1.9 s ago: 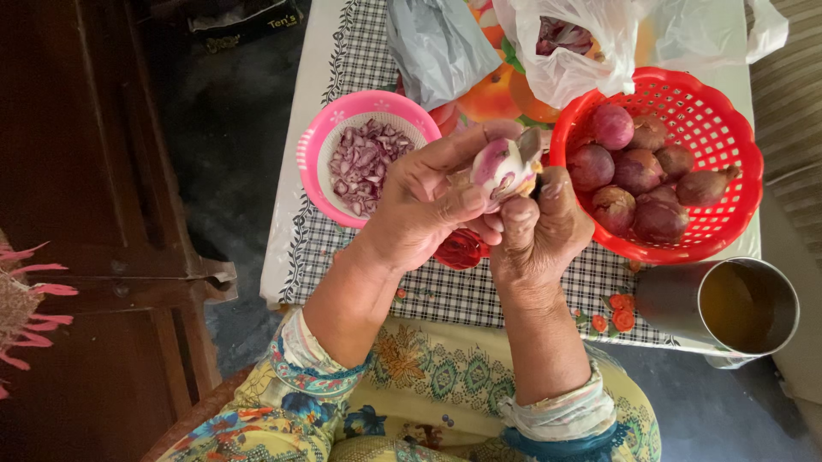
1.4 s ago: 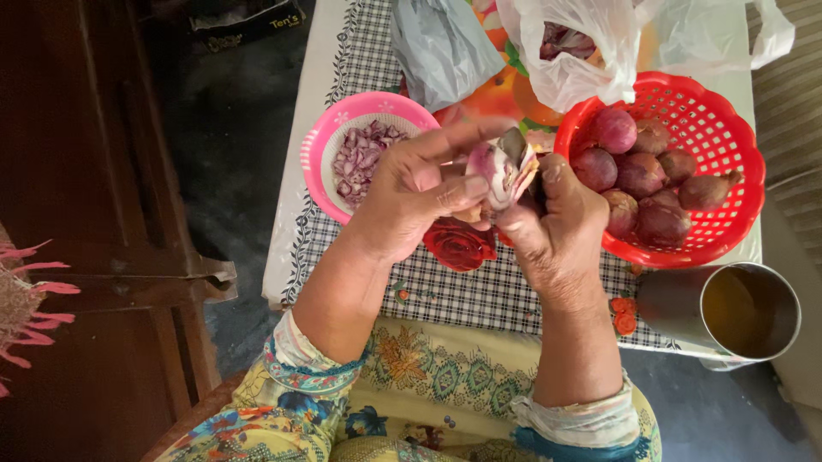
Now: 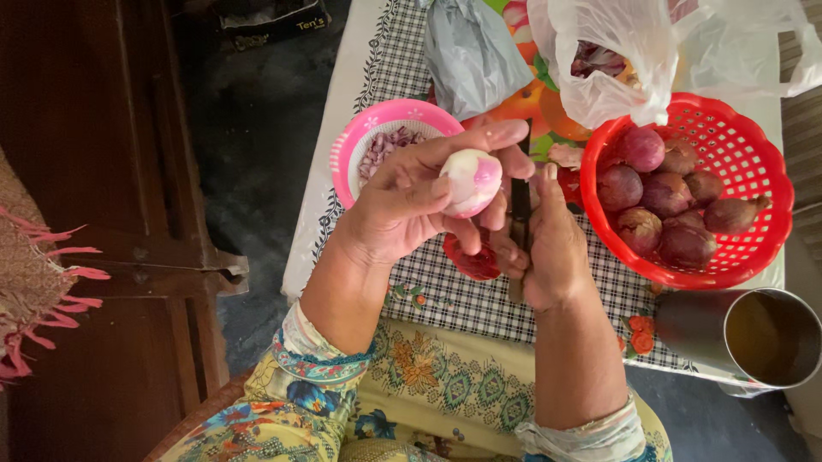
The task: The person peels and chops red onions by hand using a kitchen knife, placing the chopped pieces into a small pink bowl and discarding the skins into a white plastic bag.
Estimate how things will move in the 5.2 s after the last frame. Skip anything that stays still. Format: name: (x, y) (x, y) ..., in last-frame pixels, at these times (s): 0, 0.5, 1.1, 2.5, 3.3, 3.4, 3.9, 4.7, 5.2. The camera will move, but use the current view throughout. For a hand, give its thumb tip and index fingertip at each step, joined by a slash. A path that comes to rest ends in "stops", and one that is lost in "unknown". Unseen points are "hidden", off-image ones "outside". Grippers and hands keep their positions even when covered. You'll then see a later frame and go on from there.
peeled red onion: (470, 181) (486, 171) (512, 181) (458, 150) (479, 192) (485, 201) (471, 184) (453, 162) (475, 139)
kitchen knife: (520, 199) (552, 171) (555, 171) (573, 178) (677, 227) (687, 235) (570, 199) (548, 161) (550, 178)
bunch of onion peels: hidden hidden hidden (523, 199) (569, 206) (580, 206) (528, 192) (521, 211) (521, 211)
left hand: (445, 185)/(504, 134) (475, 194)/(501, 129) (496, 182)/(528, 140) (435, 113)/(480, 118) (535, 228)/(541, 216) (543, 233)/(550, 223) (485, 141)/(493, 133) (437, 111)/(475, 119) (456, 143)/(485, 115)
right hand: (556, 168)/(505, 207) (524, 200)/(508, 193) (507, 202)/(513, 197) (527, 202)/(532, 190) (569, 198)/(605, 201) (573, 200)/(615, 209) (550, 185)/(555, 172) (552, 175)/(545, 192) (576, 163)/(542, 176)

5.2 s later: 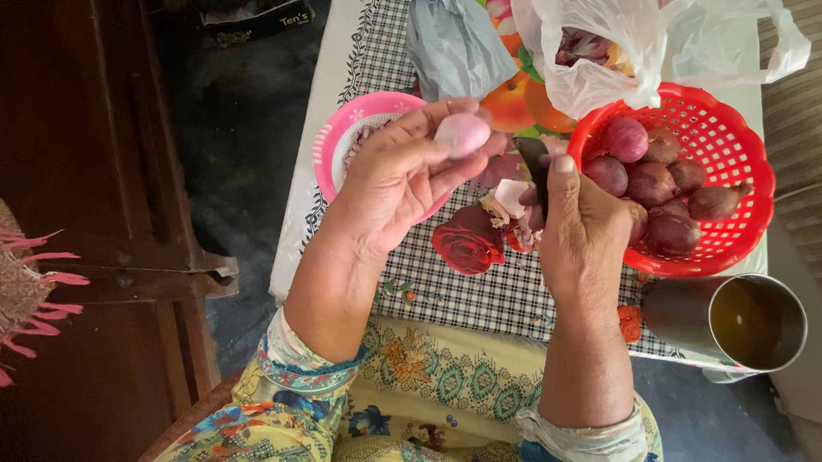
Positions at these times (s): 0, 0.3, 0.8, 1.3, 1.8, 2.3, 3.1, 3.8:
peeled red onion: (462, 135) (466, 135) (464, 129) (501, 166) (490, 196) (462, 250) (460, 232) (460, 232)
kitchen knife: (539, 173) (559, 176) (552, 173) (532, 147) (531, 158) (548, 180) (419, 104) (380, 79)
bunch of onion peels: (510, 203) (510, 203) (510, 203) (510, 203) (510, 203) (510, 203) (510, 203) (483, 177)
left hand: (443, 140)/(472, 111) (437, 115)/(473, 122) (436, 110)/(477, 137) (518, 200)/(500, 126) (501, 232)/(499, 189) (470, 239)/(472, 225) (421, 141)/(433, 127) (382, 112)/(392, 90)
right hand: (564, 157)/(531, 170) (534, 170)/(556, 202) (530, 197)/(549, 187) (528, 174)/(521, 167) (534, 184)/(523, 182) (550, 183)/(550, 159) (562, 208)/(561, 192) (492, 201)/(486, 165)

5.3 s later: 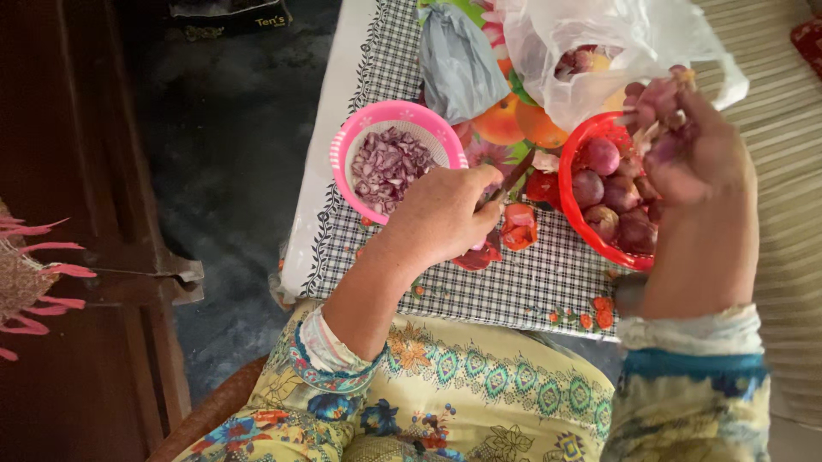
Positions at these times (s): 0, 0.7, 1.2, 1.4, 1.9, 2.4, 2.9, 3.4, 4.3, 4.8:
kitchen knife: (509, 182) (508, 181) (490, 154) (494, 159) (503, 162) (499, 169) (500, 160) (503, 167) (501, 173) (501, 180)
left hand: (502, 203)/(499, 188) (503, 204)/(498, 182) (484, 180)/(482, 155) (486, 182)/(481, 159) (490, 188)/(487, 164) (490, 191)/(486, 178) (495, 187)/(488, 168) (495, 192)/(489, 170) (494, 195)/(490, 175) (501, 201)/(495, 176)
right hand: (688, 82)/(674, 72) (614, 22)/(607, 14) (539, 192)/(556, 159) (503, 181)/(527, 143) (502, 266)/(494, 234) (645, 157)/(658, 158) (516, 211)/(520, 191) (494, 241)/(497, 196) (675, 109)/(672, 92) (646, 133)/(645, 140)

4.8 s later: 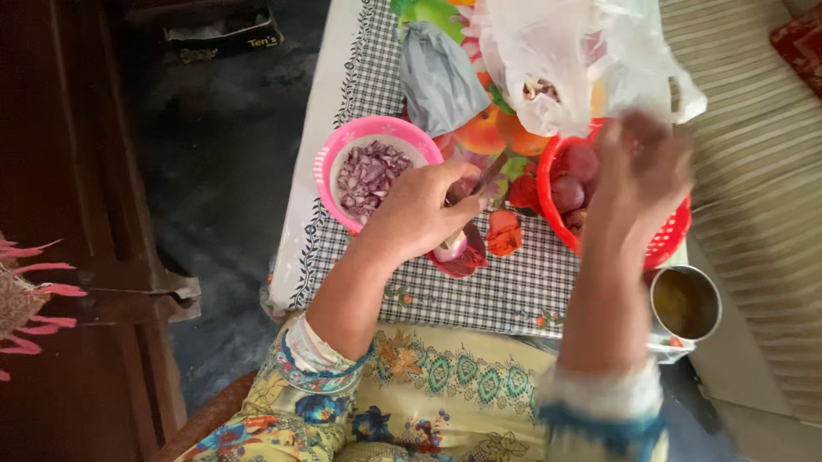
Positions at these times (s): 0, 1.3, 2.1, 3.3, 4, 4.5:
kitchen knife: (483, 182) (361, 288) (361, 285) (594, 156) stops
steel tumbler: (681, 302) (656, 275) (676, 308) outside hidden hidden
left hand: (483, 202)/(477, 179) (653, 316)/(637, 249) (673, 354)/(671, 287) outside outside unknown
right hand: (615, 132)/(617, 139) (389, 316)/(367, 296) (389, 315)/(368, 300) (591, 195)/(603, 169) stops

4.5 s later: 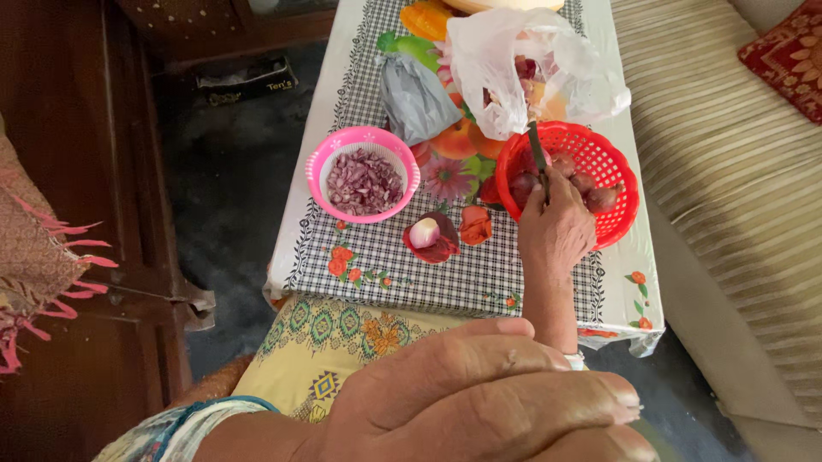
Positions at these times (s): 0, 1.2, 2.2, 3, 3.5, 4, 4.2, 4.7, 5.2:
kitchen knife: (539, 157) (533, 162) (532, 163) outside outside outside (661, 179) (469, 183) (449, 211)
steel tumbler: hidden hidden hidden (630, 286) (661, 279) (670, 283) (632, 291) stops
left hand: (591, 395)/(607, 423) (593, 387)/(630, 383) (577, 341)/(569, 336) (574, 338)/(586, 257) (626, 317)/(623, 264) (639, 331)/(618, 251) (569, 313)/(553, 262) (393, 198)/(409, 186) (385, 186)/(398, 173)
right hand: (540, 186)/(550, 167) (532, 192)/(541, 174) (531, 192)/(541, 175) outside (806, 225)/(812, 202) (792, 228)/(799, 205) (640, 207)/(644, 181) (470, 216)/(476, 192) (791, 233)/(802, 211)

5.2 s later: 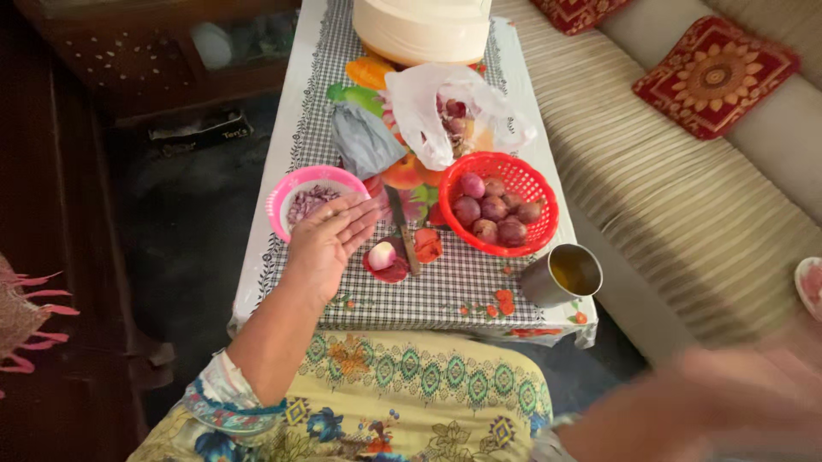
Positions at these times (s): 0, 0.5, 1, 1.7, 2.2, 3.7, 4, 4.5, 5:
peeled red onion: (381, 255) (381, 255) (381, 255) hidden hidden (458, 249) (473, 230) (455, 225) hidden
pink patterned cloth: hidden hidden hidden (401, 303) (401, 289) (468, 250) (471, 258) (494, 250) (452, 245)
left hand: (348, 212)/(360, 198) (344, 204)/(355, 194) (331, 209)/(346, 200) (396, 270)/(418, 259) (395, 271)/(418, 274) (458, 267)/(466, 230) (470, 247)/(473, 207) (437, 221)/(453, 202) (456, 232)/(468, 230)
right hand: (695, 231)/(701, 212) (691, 237)/(699, 226) (655, 236)/(670, 227) (416, 278)/(435, 235) (392, 302)/(410, 247) (476, 239)/(463, 226) (507, 192)/(483, 195) (560, 210)/(523, 195) (489, 214)/(470, 218)

